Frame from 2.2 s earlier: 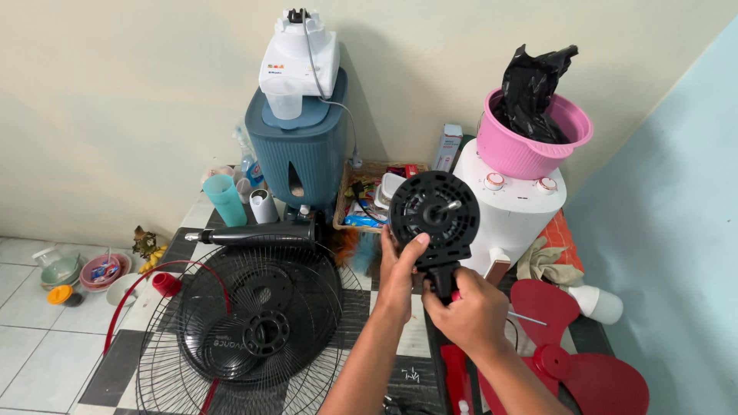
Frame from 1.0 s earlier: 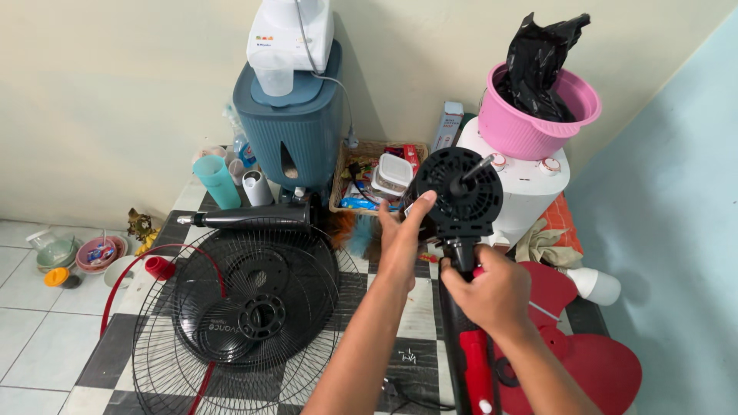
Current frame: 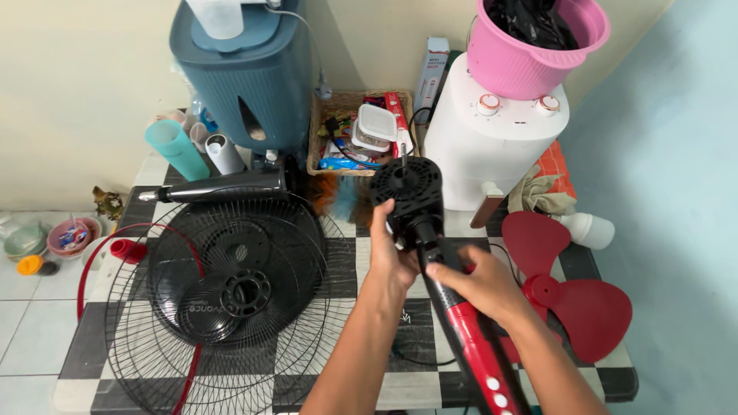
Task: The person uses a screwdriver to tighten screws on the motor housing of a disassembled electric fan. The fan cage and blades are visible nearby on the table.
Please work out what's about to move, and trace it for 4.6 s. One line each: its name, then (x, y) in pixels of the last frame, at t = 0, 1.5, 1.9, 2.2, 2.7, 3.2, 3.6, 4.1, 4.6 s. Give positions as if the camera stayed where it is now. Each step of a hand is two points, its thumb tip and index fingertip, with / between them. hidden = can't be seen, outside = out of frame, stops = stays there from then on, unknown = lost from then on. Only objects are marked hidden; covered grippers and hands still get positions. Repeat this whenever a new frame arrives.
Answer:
black fan motor housing with red and black control column: (430, 249) (421, 244) (414, 254) (412, 281) (414, 302) (414, 298) (416, 289) stops
screwdriver with red and black handle: hidden (465, 301) (457, 308) (454, 321) (448, 336) (466, 263) (443, 238) (439, 238) (436, 235)
left hand: (389, 202)/(415, 214) (394, 204)/(391, 185) (391, 213)/(385, 189) (390, 243)/(374, 223) (394, 269)/(380, 248) (394, 268)/(379, 252) (398, 266)/(378, 252) (397, 261)/(378, 250) (392, 260)/(377, 257)
right hand: (434, 272)/(450, 267) (420, 267)/(421, 280) (416, 283)/(414, 280) (418, 299)/(413, 294) (408, 320)/(410, 307) (439, 260)/(442, 241) (419, 235)/(421, 229) (420, 238)/(415, 231) (416, 234)/(412, 231)

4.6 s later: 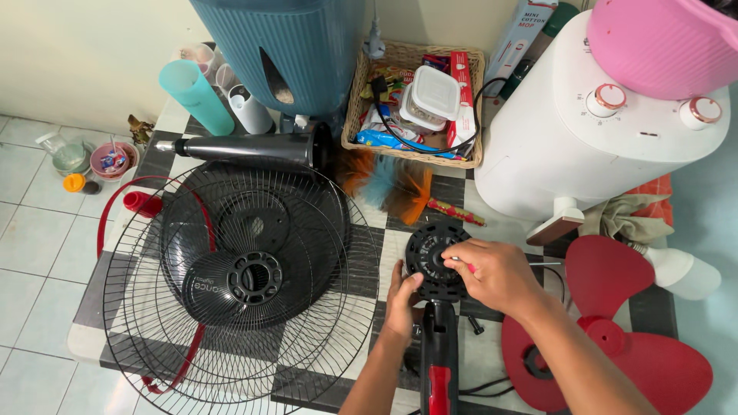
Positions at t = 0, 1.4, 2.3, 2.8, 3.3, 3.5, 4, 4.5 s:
screwdriver with red and black handle: (476, 267) (478, 260) (471, 259) (469, 257) (471, 253) (472, 253) (538, 298) (476, 254)
left hand: (417, 276)/(401, 259) (447, 303)/(409, 226) (444, 293)/(414, 211) (443, 295)/(411, 213) (442, 257)/(440, 243) (443, 252)/(441, 241) (439, 242)/(437, 234) (445, 244)/(445, 233)
right hand: (452, 260)/(446, 255) (444, 256)/(445, 248) (445, 256)/(443, 248) (444, 254)/(442, 247) (442, 253)/(440, 245) (437, 253)/(439, 244) (444, 286)/(481, 214) (446, 291)/(457, 206)

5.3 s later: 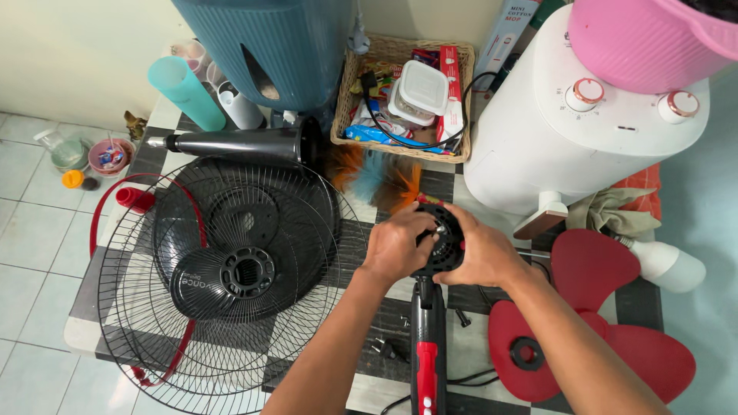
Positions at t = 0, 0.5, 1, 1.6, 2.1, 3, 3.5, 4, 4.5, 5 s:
screwdriver with red and black handle: (467, 246) (471, 234) (460, 226) (460, 227) (456, 227) (474, 270) (480, 287) (481, 286) (508, 275) (480, 281)
left hand: (433, 237)/(432, 226) (430, 229)/(429, 223) (428, 281)/(409, 197) (426, 273)/(403, 196) (432, 237)/(428, 220) (432, 229)/(428, 222) (426, 232)/(423, 225) stops
right hand: (439, 281)/(446, 203) (442, 235)/(437, 216) (432, 230)/(435, 220) (432, 232)/(435, 222) (430, 232)/(432, 225) (487, 232)/(482, 229) (459, 232)/(460, 224) (467, 236)/(464, 232) (451, 234)/(448, 224) (456, 228)/(456, 222)

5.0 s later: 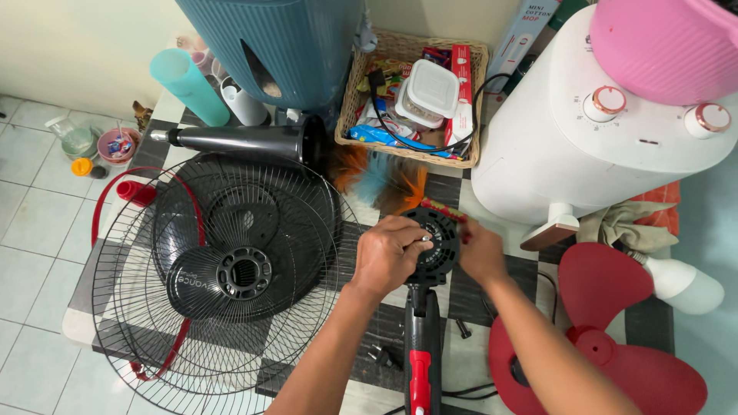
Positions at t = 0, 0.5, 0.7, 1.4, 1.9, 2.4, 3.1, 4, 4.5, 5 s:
screwdriver with red and black handle: (482, 294) (480, 267) (478, 265) (483, 257) (469, 246) (473, 247) (496, 297) (494, 300) (540, 298) (537, 289)
right hand: (460, 236)/(460, 230) (463, 266)/(461, 263) (460, 263)/(459, 260) (460, 247)/(462, 239) (442, 249)/(447, 240) (446, 251)/(452, 234) (443, 261)/(447, 245) (445, 243)/(450, 244) (445, 291)/(461, 220) (439, 288)/(451, 215)

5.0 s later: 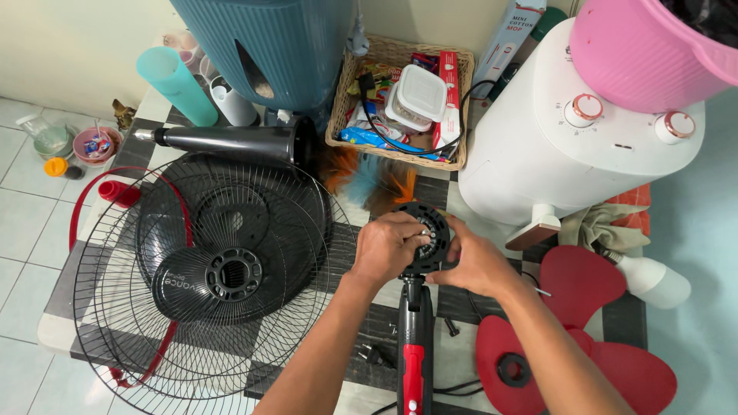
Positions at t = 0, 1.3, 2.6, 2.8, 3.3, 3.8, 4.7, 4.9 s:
screwdriver with red and black handle: (525, 284) (475, 256) (480, 219) (479, 219) (477, 220) (487, 220) (478, 221) (477, 221)
right hand: (432, 284)/(442, 214) (463, 270)/(459, 233) (475, 217)/(484, 216) (476, 218)/(482, 217) (473, 220)/(479, 221) (486, 219)/(495, 220) (474, 220)/(482, 221) (475, 220)/(483, 221)

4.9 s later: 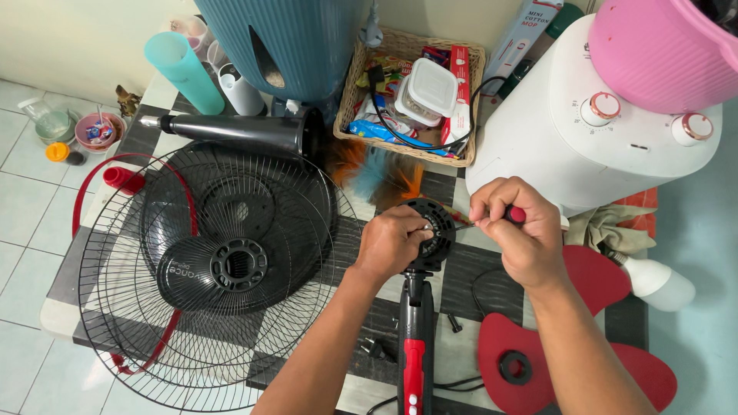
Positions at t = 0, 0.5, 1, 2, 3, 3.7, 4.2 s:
right hand: (489, 219)/(497, 220) (489, 219)/(500, 219) (489, 218)/(495, 205) (511, 232)/(508, 218) (500, 237)/(496, 224) (494, 238)/(492, 220) (485, 226)/(491, 196)

